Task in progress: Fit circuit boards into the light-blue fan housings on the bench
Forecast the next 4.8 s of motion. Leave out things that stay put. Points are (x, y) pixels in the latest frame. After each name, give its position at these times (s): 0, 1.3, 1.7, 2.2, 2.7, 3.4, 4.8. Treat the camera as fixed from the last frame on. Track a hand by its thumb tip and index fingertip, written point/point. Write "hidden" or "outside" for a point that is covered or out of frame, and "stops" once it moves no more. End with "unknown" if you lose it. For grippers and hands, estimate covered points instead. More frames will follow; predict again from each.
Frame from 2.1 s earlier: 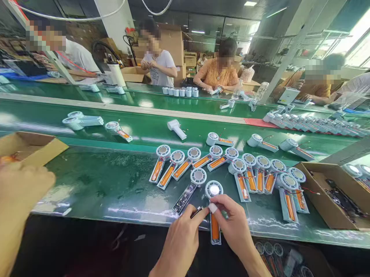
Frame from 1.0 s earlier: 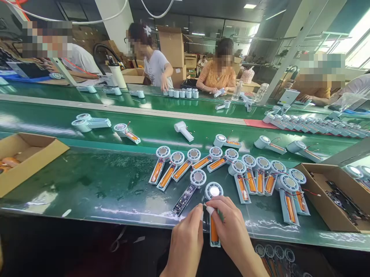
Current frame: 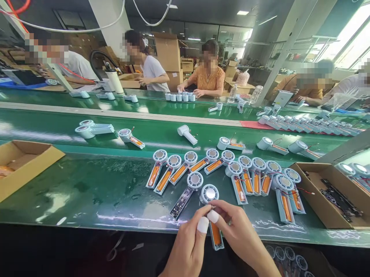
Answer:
light-blue fan housing with orange battery: (213, 213) (210, 204) (207, 199) (212, 207) (212, 206) (208, 202) (212, 200)
black circuit board: (209, 213) (230, 240) (233, 215) (216, 230) (224, 239) (220, 219) (214, 221)
left hand: (201, 218)/(209, 206) (212, 210)/(210, 201) (206, 206)/(205, 200) (209, 210)/(212, 208) (214, 214)/(214, 204) (210, 205)/(210, 201) (209, 206)/(207, 196)
right hand: (209, 211)/(204, 206) (223, 220)/(221, 213) (225, 211)/(222, 204) (209, 231)/(219, 251) (221, 212)/(218, 235) (220, 228)/(217, 210) (222, 245)/(216, 209)

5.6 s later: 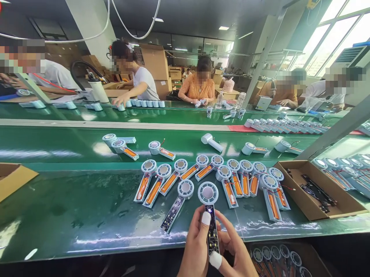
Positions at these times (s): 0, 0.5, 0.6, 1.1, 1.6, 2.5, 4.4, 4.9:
light-blue fan housing with orange battery: (210, 213) (210, 203) (211, 202) (214, 202) (214, 203) (212, 202) (222, 137) (231, 140)
black circuit board: (212, 231) (212, 214) (214, 215) (216, 214) (216, 215) (215, 215) hidden (237, 143)
light-blue fan housing with circuit board: (177, 204) (177, 204) (180, 201) (181, 202) (182, 203) (183, 203) (213, 139) (223, 142)
light-blue fan housing with orange battery: (161, 149) (161, 149) (161, 149) (161, 149) (161, 149) (161, 149) (161, 149) (189, 141)
left hand: (206, 211)/(208, 207) (195, 215)/(200, 209) (181, 214)/(180, 204) (179, 221)/(180, 211) (177, 221)/(179, 210) (182, 223)/(184, 206) (192, 212)/(195, 213) unknown
right hand: (211, 251)/(214, 212) (214, 228)/(211, 204) (217, 230)/(213, 205) (218, 229)/(214, 208) (217, 229)/(216, 205) (215, 221)/(211, 203) (216, 144)/(218, 142) (196, 150)/(197, 147)

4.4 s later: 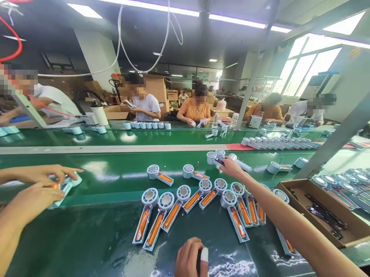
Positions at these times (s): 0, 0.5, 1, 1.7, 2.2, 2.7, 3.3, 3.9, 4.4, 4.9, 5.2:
light-blue fan housing with orange battery: (223, 158) (251, 166) stops
light-blue fan housing with circuit board: (214, 160) (245, 168) stops
light-blue fan housing with orange battery: (195, 172) (197, 170) (224, 192) (237, 233) (209, 225) stops
light-blue fan housing with orange battery: (159, 175) (159, 175) (168, 175) (204, 234) (208, 242) (207, 243) (200, 237) (194, 232) (198, 239) (198, 239) (196, 241)
light-blue fan housing with orange battery: (238, 162) (238, 162) (238, 162) (238, 162) (238, 162) (253, 165) (196, 232) (227, 229) stops
black circuit board: hidden hidden hidden hidden hidden hidden hidden hidden hidden (184, 262) (176, 259)
right hand: (218, 166)/(219, 163) (198, 173)/(199, 169) (205, 200)/(206, 197) (236, 266)/(224, 236) (259, 167)/(258, 168) (249, 157)/(254, 163) (209, 268)/(197, 231) (307, 199)/(305, 203) (326, 199)/(322, 195) (198, 252)/(188, 236) (199, 240)/(192, 237)

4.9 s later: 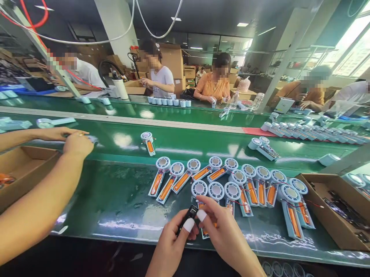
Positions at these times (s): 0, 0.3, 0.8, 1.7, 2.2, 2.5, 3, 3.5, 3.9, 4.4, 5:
light-blue fan housing with orange battery: (202, 205) (200, 206) (199, 211) (198, 213) stops
black circuit board: (188, 218) (182, 214) (183, 215) (181, 215) (183, 219) (185, 220) (186, 221) (183, 223) stops
left hand: (195, 218)/(198, 215) (188, 212)/(189, 211) (195, 209)/(197, 213) (187, 211)/(189, 216) (187, 220)/(186, 226) (187, 222)/(189, 226) (188, 224)/(192, 225) (189, 221)/(192, 226) (188, 220)/(190, 225) (188, 221)/(187, 223) (186, 220)/(181, 219)
right hand: (201, 213)/(193, 199) (203, 205)/(197, 202) (201, 214)/(195, 206) (201, 217)/(190, 216) (199, 214)/(192, 218) (200, 215)/(196, 222) (198, 214)/(192, 220) (197, 216)/(190, 221) (202, 216)/(195, 209) (215, 214)/(205, 213) (214, 219)/(201, 223)

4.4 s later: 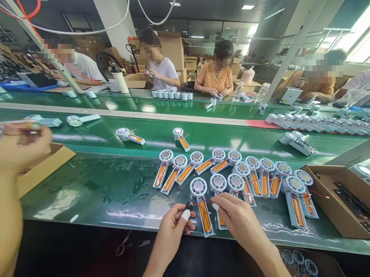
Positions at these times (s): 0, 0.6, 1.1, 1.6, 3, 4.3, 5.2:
left hand: (192, 210)/(191, 212) (190, 209)/(185, 208) (188, 210)/(185, 206) (190, 214)/(191, 216) (189, 216)/(192, 206) (189, 218)/(193, 200) (184, 215)/(186, 204)
right hand: (219, 204)/(209, 203) (218, 209)/(204, 212) (214, 206)/(202, 211) (199, 205)/(192, 209) (200, 203)/(194, 206) (209, 204)/(198, 200) (196, 202)/(191, 203)

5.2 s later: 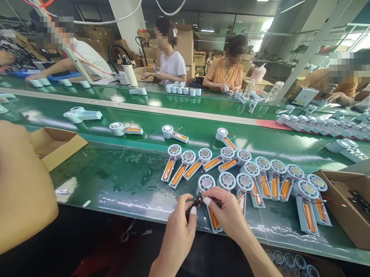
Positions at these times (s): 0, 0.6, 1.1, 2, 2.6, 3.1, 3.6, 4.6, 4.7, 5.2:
light-blue fan housing with orange battery: (210, 202) (210, 201) (209, 202) (208, 201) (207, 202) (202, 210) (202, 201) (209, 205) (209, 204) (205, 199)
black circuit board: (195, 205) (196, 203) (197, 202) (197, 204) (216, 224) (224, 234) (224, 209) (222, 230) (221, 226) (217, 215)
left hand: (192, 210)/(194, 199) (193, 211)/(201, 201) (193, 211)/(201, 203) (196, 208)/(202, 202) (203, 202)/(205, 212) (207, 204)/(207, 208) (209, 207)/(207, 196) (203, 201)/(210, 201) (206, 204)/(211, 198) (205, 200)/(208, 202)
right hand: (205, 197)/(199, 198) (209, 199)/(200, 200) (206, 199)/(199, 202) (206, 199)/(200, 200) (209, 213)/(205, 202) (220, 222)/(213, 212) (216, 209)/(212, 195) (214, 212)/(216, 235) (217, 210)/(217, 232) (217, 219)/(214, 203)

